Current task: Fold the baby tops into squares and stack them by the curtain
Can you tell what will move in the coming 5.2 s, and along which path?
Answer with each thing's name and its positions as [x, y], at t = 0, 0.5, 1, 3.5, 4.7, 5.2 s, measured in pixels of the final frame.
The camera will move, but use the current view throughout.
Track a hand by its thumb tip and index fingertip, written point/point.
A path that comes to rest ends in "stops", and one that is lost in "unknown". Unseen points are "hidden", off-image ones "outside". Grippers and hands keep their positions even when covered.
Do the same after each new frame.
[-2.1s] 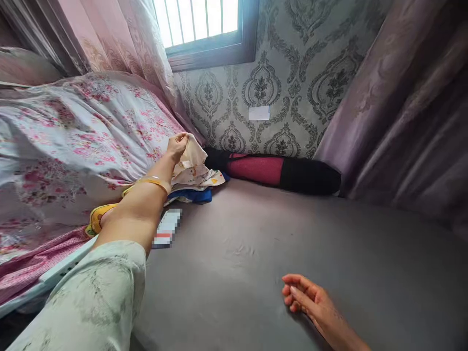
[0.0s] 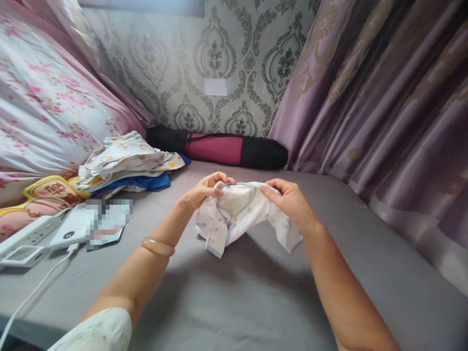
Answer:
white baby top with blue trim: [245, 211] [254, 214] [256, 213] [256, 174] [252, 177] [249, 192]
left hand: [224, 195]/[224, 182] [228, 201]/[228, 196] [229, 195]/[231, 192] [230, 150]/[226, 149] unknown
right hand: [259, 187]/[260, 190] [277, 187]/[278, 195] [283, 190]/[283, 198] [284, 147]/[281, 155] [279, 159]/[281, 167] [284, 152]/[283, 162]

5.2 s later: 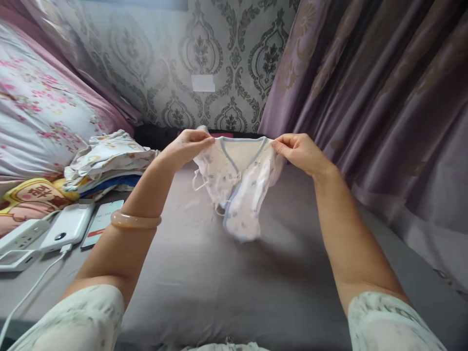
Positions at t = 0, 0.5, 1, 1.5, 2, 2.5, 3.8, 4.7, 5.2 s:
white baby top with blue trim: [240, 182] [236, 175] [233, 235] [230, 245] [231, 226] [231, 214] [232, 210] stops
left hand: [217, 141]/[214, 148] [211, 139]/[211, 143] [184, 162]/[185, 165] [214, 196]/[211, 202] [215, 188]/[213, 192] [218, 181]/[216, 184] [253, 191]/[257, 190] [250, 193]/[256, 191] [250, 195]/[258, 191]
right hand: [269, 143]/[269, 153] [270, 140]/[266, 147] [289, 174]/[282, 176] [254, 199]/[254, 204] [250, 193]/[252, 195] [249, 185]/[250, 186] [277, 206]/[274, 199] [287, 199]/[288, 198] [290, 196]/[287, 194]

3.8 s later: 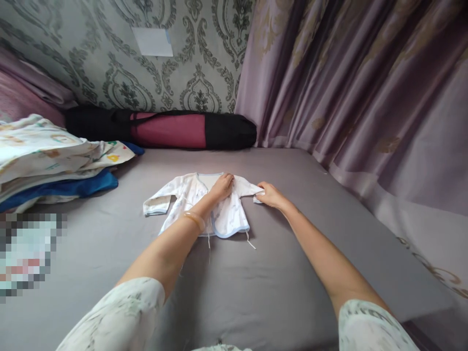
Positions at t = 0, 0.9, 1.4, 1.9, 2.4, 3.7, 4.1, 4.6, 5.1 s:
left hand: [232, 181]/[236, 180] [229, 184]/[236, 180] [229, 186]/[238, 180] [231, 186]/[239, 179] [229, 186]/[237, 179] [152, 198]/[150, 198] [134, 202]/[144, 198] [146, 194]/[139, 194] [134, 184]/[133, 183]
right hand: [259, 195]/[255, 188] [269, 185]/[270, 184] [271, 182]/[269, 180] [235, 183]/[236, 176] [251, 186]/[256, 179] [193, 181]/[190, 178] stops

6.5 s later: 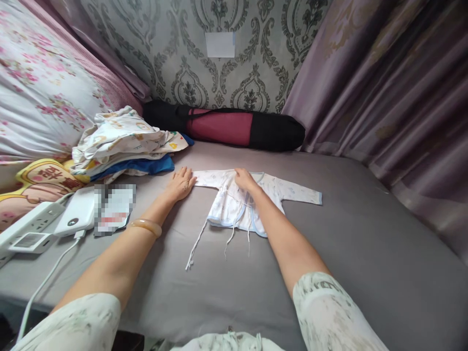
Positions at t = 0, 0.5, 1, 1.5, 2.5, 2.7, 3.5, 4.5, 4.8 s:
left hand: [194, 179]/[191, 171] [241, 214]/[238, 213] [231, 208]/[232, 211] [242, 209]/[240, 216] [228, 226]/[227, 216] [217, 227]/[216, 216] [215, 222]/[220, 214] [235, 212]/[236, 215] [238, 211]/[242, 213]
right hand: [238, 177]/[233, 172] [249, 205]/[251, 209] [256, 219]/[251, 209] [257, 206]/[256, 198] [271, 205]/[268, 204] [287, 227]/[283, 216] [284, 231]/[280, 219] [274, 219]/[270, 206] [264, 220]/[262, 210]

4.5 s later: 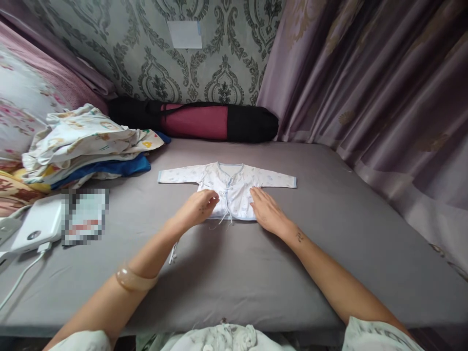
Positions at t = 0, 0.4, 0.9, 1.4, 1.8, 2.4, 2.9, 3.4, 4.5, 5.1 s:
left hand: [215, 201]/[217, 205] [219, 201]/[224, 203] [225, 195]/[223, 207] [226, 203]/[224, 207] [225, 205]/[224, 208] [226, 206]/[225, 208] [224, 205]/[223, 209] [228, 205]/[223, 202] [228, 209]/[227, 207] [224, 206]/[226, 204]
right hand: [253, 204]/[250, 193] [243, 206]/[241, 198] [232, 203]/[233, 211] [227, 176]/[229, 174] [231, 171]/[230, 171] [239, 174]/[230, 174] [238, 174]/[235, 173] [234, 173]/[234, 165] [236, 172]/[244, 165] [233, 200]/[234, 186]

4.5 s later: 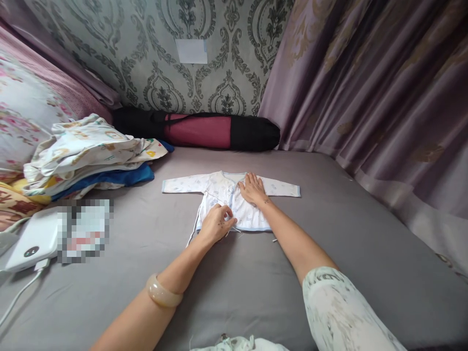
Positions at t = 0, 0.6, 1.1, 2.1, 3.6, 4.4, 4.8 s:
left hand: [234, 219]/[232, 217] [230, 217]/[231, 214] [222, 214]/[225, 213] [249, 213]/[245, 199] [189, 235]/[184, 238] [203, 206]/[197, 210] [203, 212]/[196, 209]
right hand: [240, 182]/[247, 174] [238, 210]/[239, 196] [233, 246]/[227, 223] [267, 201]/[270, 200] [249, 209]/[252, 197] stops

